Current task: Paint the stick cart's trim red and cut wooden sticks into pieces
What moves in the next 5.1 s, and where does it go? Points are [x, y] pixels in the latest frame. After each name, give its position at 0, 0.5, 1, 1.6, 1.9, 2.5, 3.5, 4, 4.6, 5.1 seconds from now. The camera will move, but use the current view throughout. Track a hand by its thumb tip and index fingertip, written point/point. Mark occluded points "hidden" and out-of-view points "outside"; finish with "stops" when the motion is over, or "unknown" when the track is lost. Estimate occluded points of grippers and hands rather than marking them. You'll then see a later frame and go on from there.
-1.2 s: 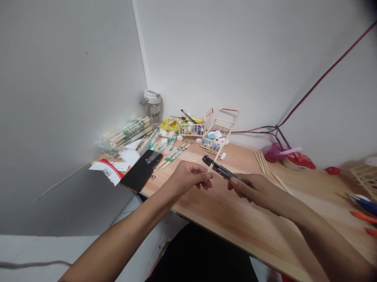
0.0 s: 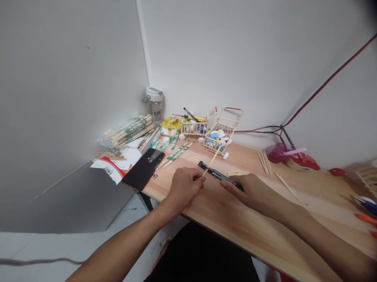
black cutting pliers: [219, 175] [215, 175] [212, 178] [211, 178] [211, 178] [219, 184] [230, 169] [284, 159] [289, 160] [287, 160]
thin wooden stick: [212, 161] [210, 161] [207, 164] [205, 163] [206, 163] [211, 167] [199, 154] stops
short wooden stick piece: hidden hidden hidden hidden hidden hidden [197, 175] [219, 170] [240, 167] [237, 164]
left hand: [203, 179]/[203, 189] [200, 178]/[198, 188] [194, 182]/[195, 190] [194, 181]/[195, 189] [194, 181]/[196, 189] [201, 185]/[201, 194] [201, 178]/[201, 186] [226, 169]/[225, 172] [235, 168]/[234, 171] [231, 165]/[231, 170]
right hand: [221, 182]/[236, 195] [218, 182]/[231, 194] [213, 184]/[224, 196] [211, 187]/[224, 196] [212, 186]/[229, 195] [224, 194]/[235, 202] [229, 179]/[242, 193] [274, 163]/[267, 176] [280, 163]/[271, 177] [278, 164]/[269, 176]

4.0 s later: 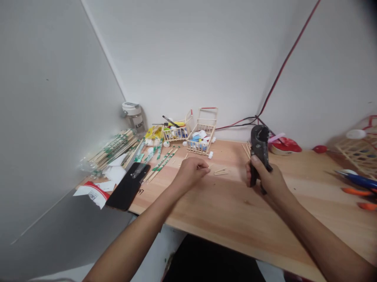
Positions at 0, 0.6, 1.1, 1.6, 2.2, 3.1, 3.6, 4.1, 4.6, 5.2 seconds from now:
black cutting pliers: [259, 151] [264, 151] [263, 151] [262, 151] [260, 151] [260, 152] [263, 152] [272, 151] [266, 152] [266, 153]
thin wooden stick: [186, 157] [186, 157] [186, 157] [186, 157] [186, 157] [185, 158] [194, 159] [240, 168] [237, 168] [231, 166]
short wooden stick piece: [203, 174] [224, 165] [221, 162] [224, 164] [225, 165] hidden hidden [235, 171] [231, 168] [230, 161]
left hand: [209, 171]/[208, 174] [220, 167]/[220, 171] [216, 165]/[216, 170] [219, 166]/[220, 170] [221, 167]/[220, 169] [183, 161]/[181, 164] [194, 162]/[190, 166] [240, 178]/[231, 181] [234, 174]/[227, 177] [237, 167]/[233, 165]
right hand: [251, 157]/[249, 170] [256, 156]/[253, 170] [255, 157]/[252, 170] [254, 158]/[251, 170] [253, 159]/[249, 169] [252, 159]/[249, 170] [250, 159]/[250, 170] [251, 163]/[245, 162] [246, 165]/[245, 167] [245, 163]/[246, 171]

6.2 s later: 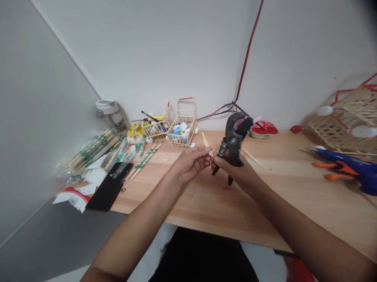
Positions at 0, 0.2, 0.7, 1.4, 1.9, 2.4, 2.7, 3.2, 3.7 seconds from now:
thin wooden stick: [207, 145] [208, 146] [208, 146] [208, 148] [217, 158] stops
short wooden stick piece: [210, 152] [211, 153] [211, 154] [208, 154] [214, 167] [215, 167] [217, 166] [218, 163] [215, 166]
left hand: [213, 149]/[211, 153] [214, 150]/[213, 153] [214, 151]/[213, 155] [215, 159]/[211, 161] [221, 172]/[217, 173] [218, 170]/[217, 175] [218, 169]/[218, 176] [221, 171]/[220, 176] [219, 163]/[220, 171]
right hand: [214, 157]/[214, 164] [214, 158]/[215, 164] [213, 158]/[216, 165] [214, 157]/[215, 160] [214, 158]/[219, 166] [214, 157]/[218, 165] [215, 155]/[220, 164] stops

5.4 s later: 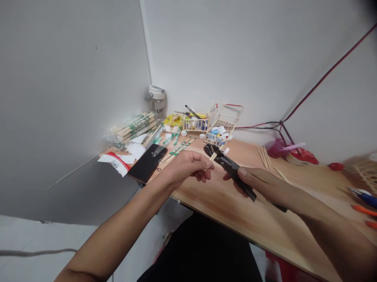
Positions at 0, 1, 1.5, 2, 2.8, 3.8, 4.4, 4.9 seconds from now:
black cutting pliers: hidden [226, 165] [224, 166] [215, 167] [206, 165] [246, 153] [279, 151] [283, 152]
thin wooden stick: [214, 157] [214, 157] [211, 158] [204, 159] [197, 159] hidden [244, 156] [238, 163]
short wooden stick piece: [211, 160] [210, 161] hidden hidden hidden hidden [243, 156] [237, 159]
left hand: [215, 164]/[213, 171] [211, 166]/[210, 178] [206, 168]/[203, 179] [199, 167]/[197, 176] [192, 167]/[190, 174] [243, 173]/[235, 180] [240, 161]/[239, 165] [230, 161]/[231, 165]

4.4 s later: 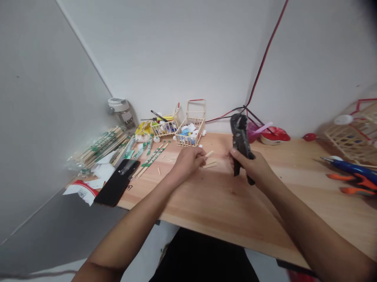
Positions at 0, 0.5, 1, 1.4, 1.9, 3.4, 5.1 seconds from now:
black cutting pliers: [240, 141] [246, 141] [242, 142] [236, 145] hidden [214, 150] [241, 150]
thin wooden stick: [208, 154] [209, 161] stops
short wooden stick piece: [209, 154] [209, 156] [208, 154] [205, 154] [205, 153] [205, 153] [204, 177]
left hand: [208, 160]/[207, 164] [203, 160]/[204, 164] [205, 158]/[205, 163] [203, 157]/[203, 162] [204, 156]/[204, 161] [203, 156]/[204, 162] [153, 163]/[154, 162]

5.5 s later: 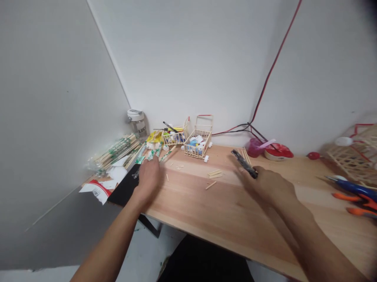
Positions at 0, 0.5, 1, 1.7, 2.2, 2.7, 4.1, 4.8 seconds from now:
black cutting pliers: [246, 164] [238, 172] [238, 181] stops
green-printed clear chopstick wrapper: [166, 157] [189, 155] [211, 156] [213, 164] [212, 175] [143, 145] hidden hidden
wooden chopstick: [168, 154] [195, 152] [218, 154] [223, 155] [248, 160] [250, 167] [184, 169] [181, 175]
wooden chopstick: [169, 155] [195, 152] [219, 154] [224, 155] [249, 160] [250, 168] [227, 158] [242, 189]
left hand: [155, 166]/[158, 165] [191, 165]/[193, 168] [209, 170]/[212, 174] [216, 171]/[217, 178] [202, 187]/[203, 193] [146, 155]/[149, 156] [175, 176]/[174, 183] [158, 161]/[159, 160]
right hand: [240, 167]/[251, 176] [234, 178]/[249, 175] [240, 162]/[240, 158] [216, 157]/[208, 162] [274, 140]/[269, 144] [269, 142]/[269, 148] [252, 146]/[252, 148] [232, 150]/[230, 157]

